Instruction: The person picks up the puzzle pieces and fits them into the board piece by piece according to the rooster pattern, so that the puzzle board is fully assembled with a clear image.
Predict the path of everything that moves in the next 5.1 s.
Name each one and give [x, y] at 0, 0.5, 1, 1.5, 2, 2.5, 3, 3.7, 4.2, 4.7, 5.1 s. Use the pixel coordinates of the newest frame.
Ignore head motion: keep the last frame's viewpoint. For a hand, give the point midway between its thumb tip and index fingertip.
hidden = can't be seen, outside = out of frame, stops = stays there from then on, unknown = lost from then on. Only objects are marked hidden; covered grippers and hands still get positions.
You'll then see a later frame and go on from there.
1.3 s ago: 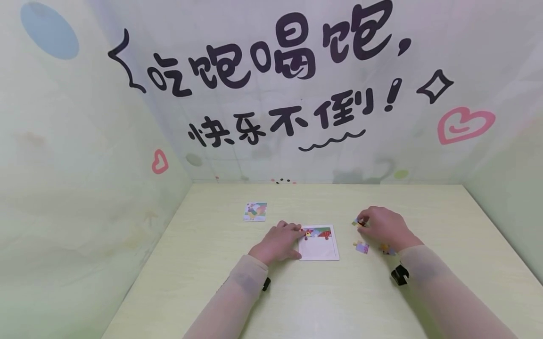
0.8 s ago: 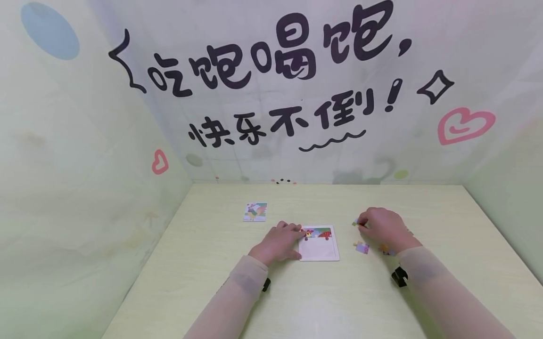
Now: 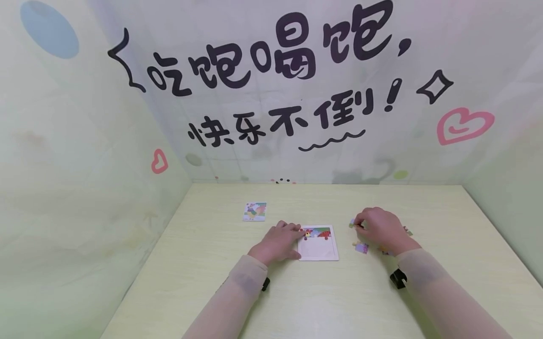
green and purple puzzle piece: [354, 224] [344, 225] [334, 227] [319, 234] [311, 239] [308, 240] stops
right hand: [358, 229] [349, 230] [337, 233] [324, 240] [316, 245] [313, 246] [310, 245] [309, 245] [311, 247] [319, 243] [327, 241]

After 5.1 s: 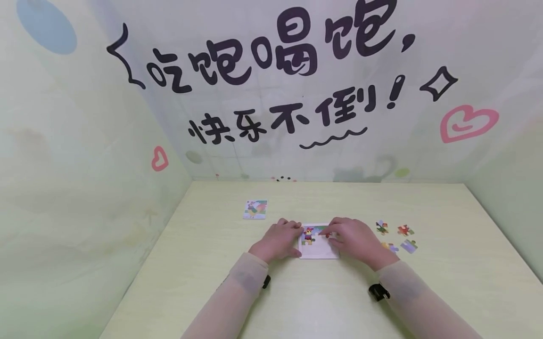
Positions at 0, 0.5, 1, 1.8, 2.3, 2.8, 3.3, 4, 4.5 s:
right hand: [327, 240] [343, 236] [356, 234] [377, 231] [383, 232] [385, 232] [385, 231] [384, 232] [377, 231]

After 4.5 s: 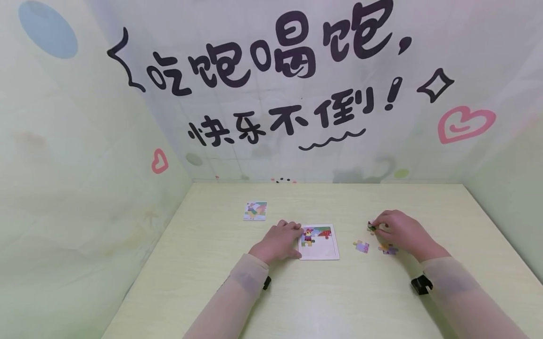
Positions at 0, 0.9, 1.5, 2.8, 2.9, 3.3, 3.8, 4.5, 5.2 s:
dark green multicolored puzzle piece: [372, 228] [349, 232] [336, 235] [316, 241] stops
right hand: [376, 231] [354, 237] [342, 239] [322, 244] [323, 244] [321, 245] [322, 244] [321, 245] [326, 244]

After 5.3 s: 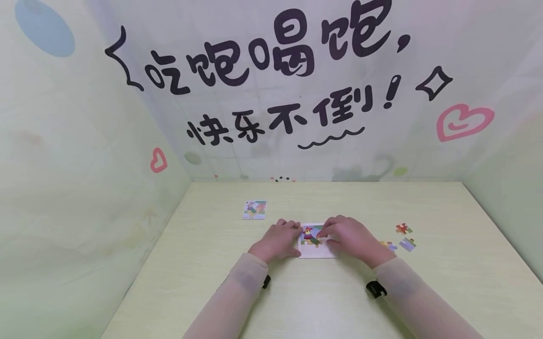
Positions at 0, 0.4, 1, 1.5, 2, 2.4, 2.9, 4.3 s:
right hand: [326, 242] [334, 239] [348, 232] [365, 231] [382, 231] [393, 230] [401, 232] [401, 235]

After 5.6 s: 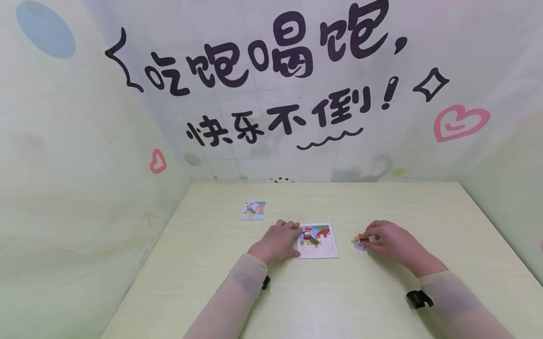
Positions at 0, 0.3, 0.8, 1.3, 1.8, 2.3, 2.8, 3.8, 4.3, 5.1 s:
red and orange puzzle piece: [361, 239] [347, 244] [335, 241] [327, 237] stops
right hand: [365, 246] [353, 249] [339, 247] [330, 244] [327, 244] [327, 243] [328, 245] [330, 245] [343, 244] [363, 247]

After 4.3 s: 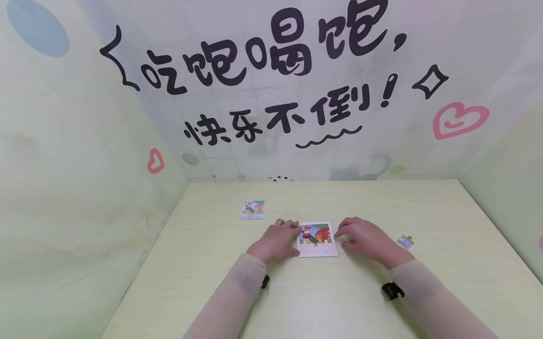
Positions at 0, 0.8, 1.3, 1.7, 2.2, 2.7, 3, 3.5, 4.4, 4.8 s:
lavender puzzle piece with yellow tab: hidden [358, 243] [359, 242] [358, 243] [354, 241] [344, 242] [336, 241] [325, 243] [314, 245] [311, 244]
right hand: [342, 242] [363, 245] [362, 246] [364, 246] [358, 246] [347, 246] [339, 245] [329, 249] [319, 249] [317, 247]

